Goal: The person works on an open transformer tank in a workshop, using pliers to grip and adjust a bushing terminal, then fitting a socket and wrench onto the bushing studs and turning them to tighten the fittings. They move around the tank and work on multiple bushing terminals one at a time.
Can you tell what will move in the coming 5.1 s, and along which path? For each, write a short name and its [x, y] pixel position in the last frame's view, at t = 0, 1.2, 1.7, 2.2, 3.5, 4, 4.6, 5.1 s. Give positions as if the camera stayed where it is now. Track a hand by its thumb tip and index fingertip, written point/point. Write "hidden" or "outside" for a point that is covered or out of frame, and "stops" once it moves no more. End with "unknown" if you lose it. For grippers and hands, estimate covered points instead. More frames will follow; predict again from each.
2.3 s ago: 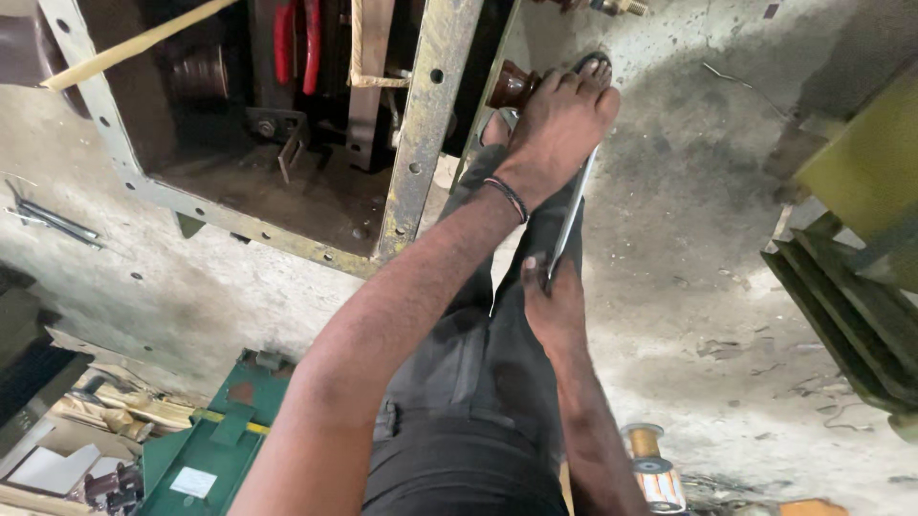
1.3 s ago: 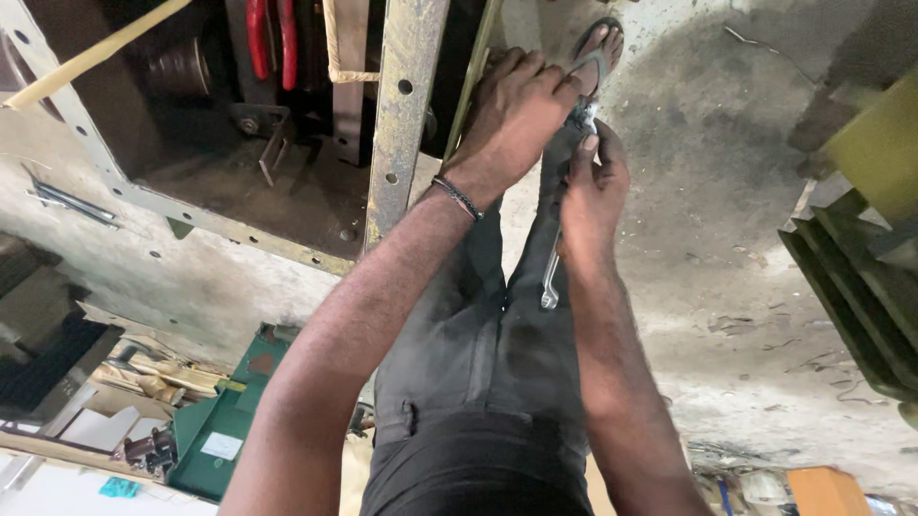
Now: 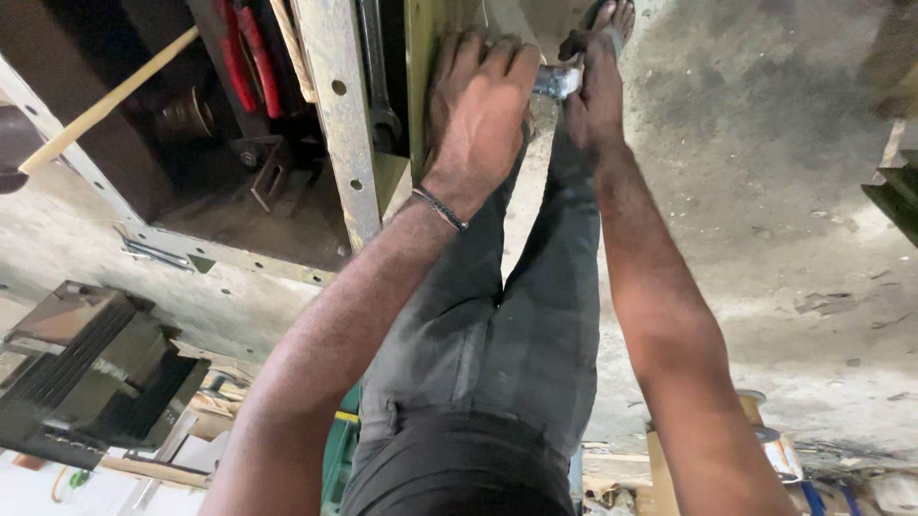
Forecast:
steel offset wrench with socket: [577, 77] [559, 154] [562, 170] [574, 156] [560, 122] [560, 152] [560, 129] [567, 92]
left hand: [509, 104]/[526, 60] [515, 100]/[524, 55] [513, 112]/[525, 52] [488, 125]/[503, 60] [547, 89]/[552, 59] [556, 94]/[547, 71] [525, 96]/[513, 16] [511, 106]/[512, 31]
right hand: [565, 66]/[568, 38] [528, 217]/[539, 231] [526, 231]/[541, 237] [571, 89]/[566, 77] [529, 136]/[545, 121] [513, 206]/[541, 201] [546, 90]/[550, 78] [540, 102]/[552, 61]

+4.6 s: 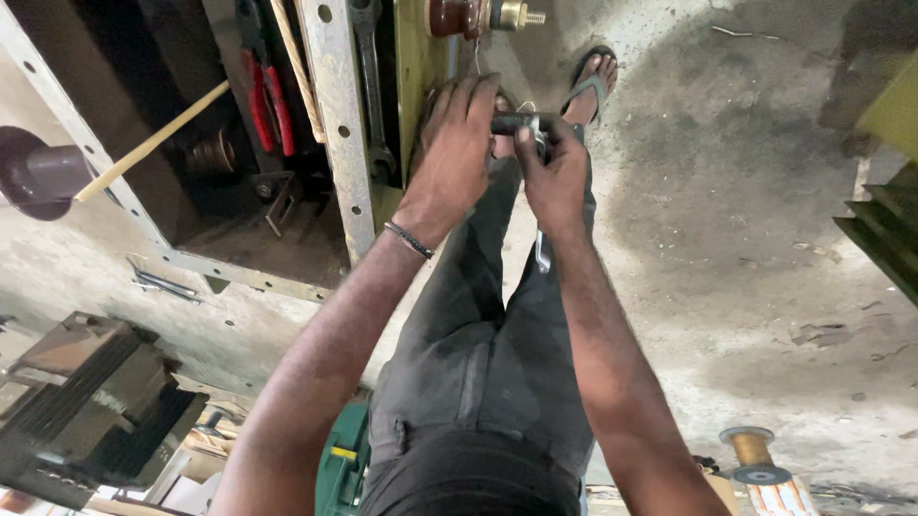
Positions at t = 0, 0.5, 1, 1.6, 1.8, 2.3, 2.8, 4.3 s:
steel offset wrench with socket: [536, 165] [540, 134] [533, 134] [539, 166] [538, 178] [539, 170] [534, 132] [537, 174]
left hand: [503, 137]/[490, 74] [491, 146]/[489, 85] [487, 151]/[506, 98] [509, 137]/[511, 106] [511, 152]/[512, 106] [505, 144]/[514, 101] [475, 162]/[484, 95] [515, 141]/[512, 99]
right hand: [522, 132]/[526, 122] [518, 142]/[525, 109] [523, 141]/[527, 118] [524, 202]/[531, 210] [506, 226]/[525, 231] [512, 192]/[532, 178] [527, 144]/[530, 114] [521, 217]/[523, 222]

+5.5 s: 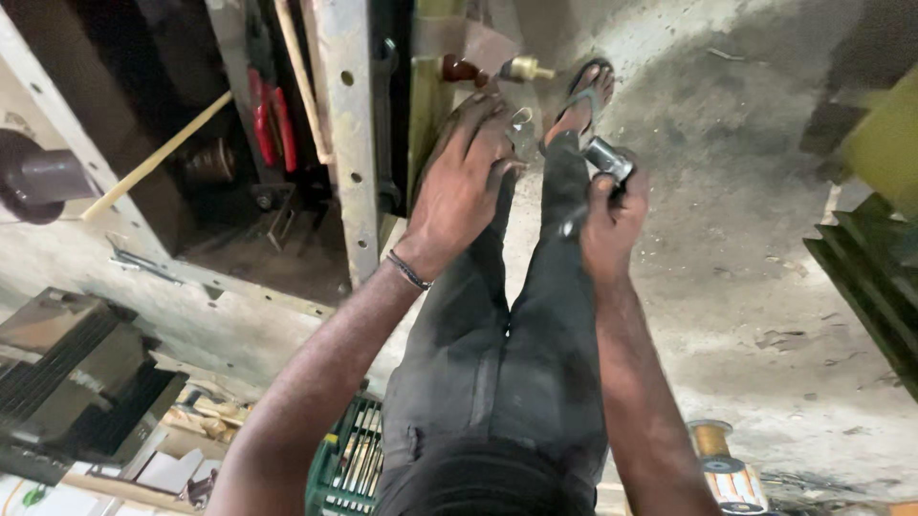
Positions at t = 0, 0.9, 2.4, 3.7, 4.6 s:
steel offset wrench with socket: [600, 172] [558, 89] [578, 93] [563, 180] hidden
left hand: [506, 166]/[509, 114] [520, 106]/[543, 55] [557, 66]/[556, 64] [560, 66]/[549, 68] [557, 68]/[555, 63]
right hand: [596, 168]/[603, 150] [550, 102]/[556, 75] [592, 17]/[575, 22] [557, 197]/[541, 216] unknown

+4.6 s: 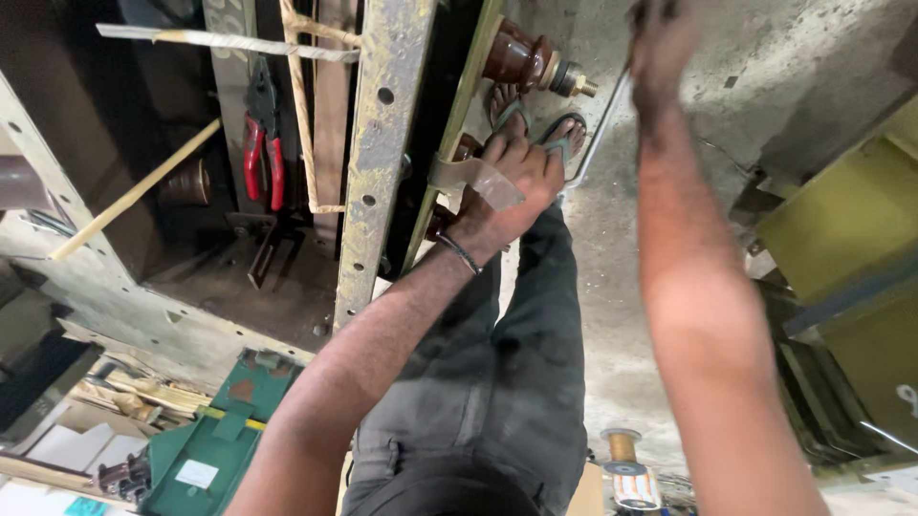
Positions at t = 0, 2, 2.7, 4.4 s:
steel offset wrench with socket: hidden [600, 130] [532, 256] hidden
left hand: [544, 169]/[543, 163] [533, 180]/[532, 176] [538, 178]/[532, 179] [522, 179]/[528, 176]

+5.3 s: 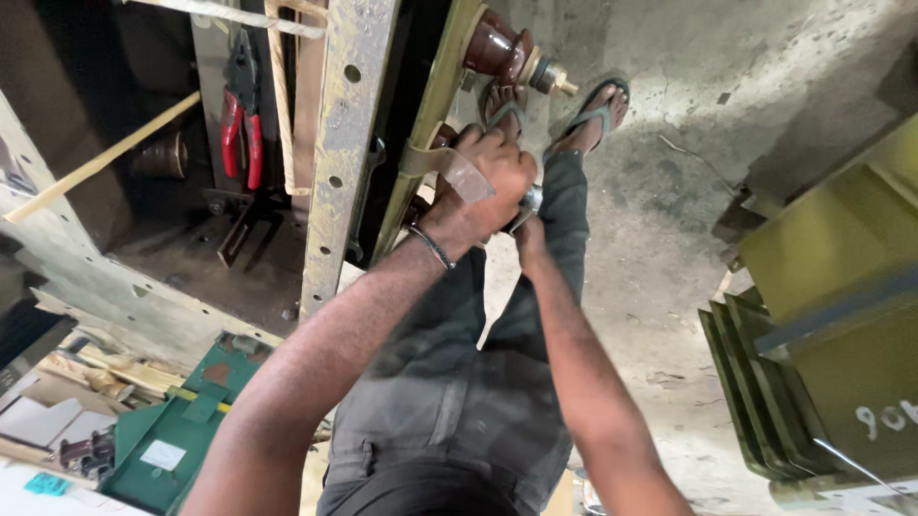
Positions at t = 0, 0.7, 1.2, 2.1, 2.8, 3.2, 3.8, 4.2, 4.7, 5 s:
steel offset wrench with socket: [526, 209] [525, 222] [553, 194] [537, 192] [517, 255] [509, 276] [534, 188] [539, 174] [521, 190] [523, 197]
left hand: [509, 189]/[513, 178] [512, 175]/[519, 163] [479, 195]/[496, 147] [519, 174]/[517, 172] [525, 171]/[519, 172] [512, 178]/[520, 159] [480, 187]/[508, 147] [481, 186]/[517, 147] [476, 185]/[509, 155] [482, 186]/[509, 154]
right hand: [515, 188]/[496, 196] [539, 203]/[540, 180] [548, 202]/[557, 177] [530, 193]/[533, 170] [479, 302]/[478, 300] [529, 208]/[522, 213] [530, 190]/[530, 171] [541, 174]/[539, 156] [525, 200]/[519, 188] [522, 213]/[509, 218]

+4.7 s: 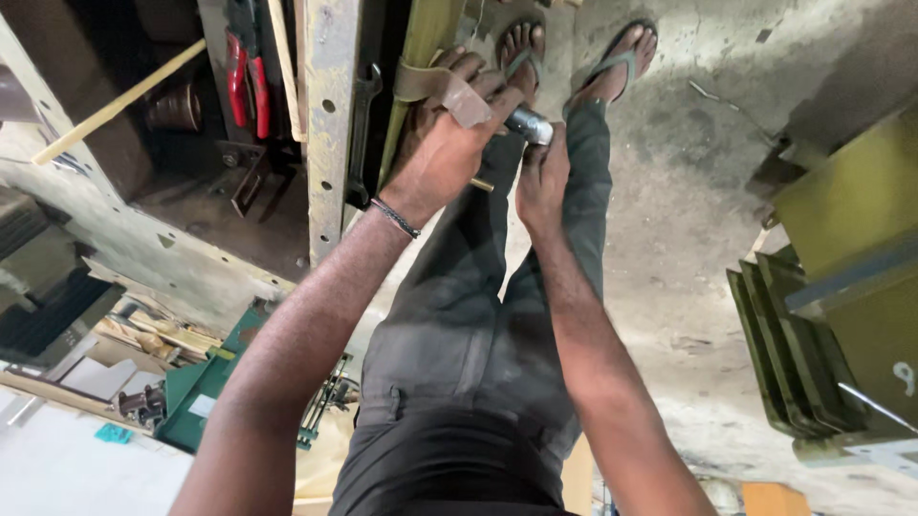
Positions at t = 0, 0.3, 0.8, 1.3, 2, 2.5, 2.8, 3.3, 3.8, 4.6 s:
steel offset wrench with socket: [536, 133] [538, 140] [537, 180] [566, 178] [589, 18] outside [574, 13] [559, 82] [580, 57] [616, 40]
left hand: [485, 124]/[519, 89] [490, 122]/[519, 86] [498, 130]/[522, 86] [493, 162]/[511, 117] [531, 21]/outside outside [542, 4]/outside outside [554, 12]/outside [557, 13]/outside
right hand: [540, 144]/[534, 132] [536, 156]/[523, 164] [514, 192]/[511, 196] [582, 151]/[576, 143] [584, 26]/outside outside [551, 15]/[561, 3] [555, 20]/[569, 13] outside outside

